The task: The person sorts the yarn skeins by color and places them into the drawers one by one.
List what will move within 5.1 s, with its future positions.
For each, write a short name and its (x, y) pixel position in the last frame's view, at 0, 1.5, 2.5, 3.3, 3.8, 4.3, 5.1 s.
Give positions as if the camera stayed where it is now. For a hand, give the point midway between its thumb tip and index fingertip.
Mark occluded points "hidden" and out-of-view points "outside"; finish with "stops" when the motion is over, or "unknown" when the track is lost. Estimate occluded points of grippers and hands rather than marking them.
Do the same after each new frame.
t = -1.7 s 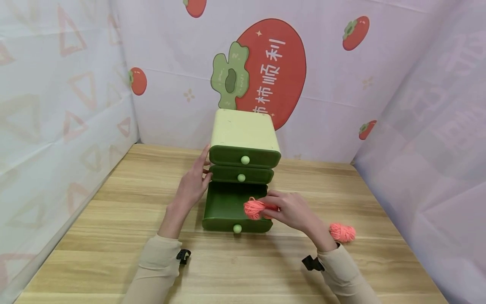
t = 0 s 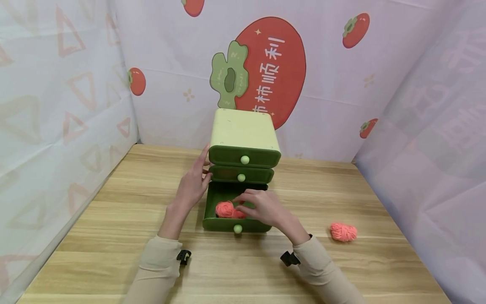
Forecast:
smaller coral yarn skein: (344, 232) hidden (343, 229) (344, 229) (337, 223) (325, 217) (298, 211)
right hand: (236, 208) (308, 212) (333, 226) (335, 230) (328, 222) (316, 216) (289, 211)

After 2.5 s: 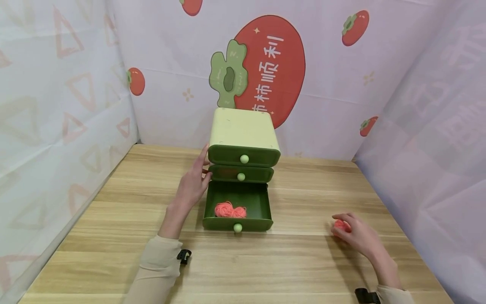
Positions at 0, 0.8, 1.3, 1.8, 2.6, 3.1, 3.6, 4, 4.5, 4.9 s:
smaller coral yarn skein: (343, 228) (344, 228) (336, 222) (324, 216) (296, 210) (283, 206) (266, 202) (256, 199) (257, 200) (255, 208)
right hand: (333, 225) (335, 228) (328, 220) (315, 215) (288, 210) (274, 207) (258, 204) (248, 200) stops

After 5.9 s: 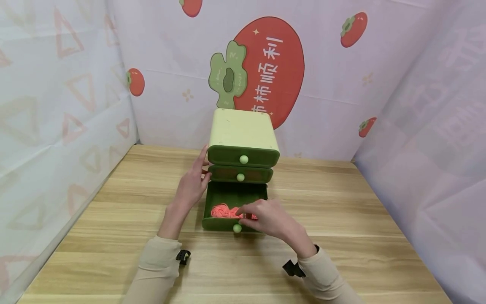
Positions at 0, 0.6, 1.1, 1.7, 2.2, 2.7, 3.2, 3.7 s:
green drawer with round knob: (237, 211) (236, 211) (237, 210) (237, 203) (237, 197) (237, 191) (236, 188) (237, 187)
right hand: (239, 222) (235, 235) (236, 231) (235, 222) (235, 212) (235, 202) (234, 195) (234, 195)

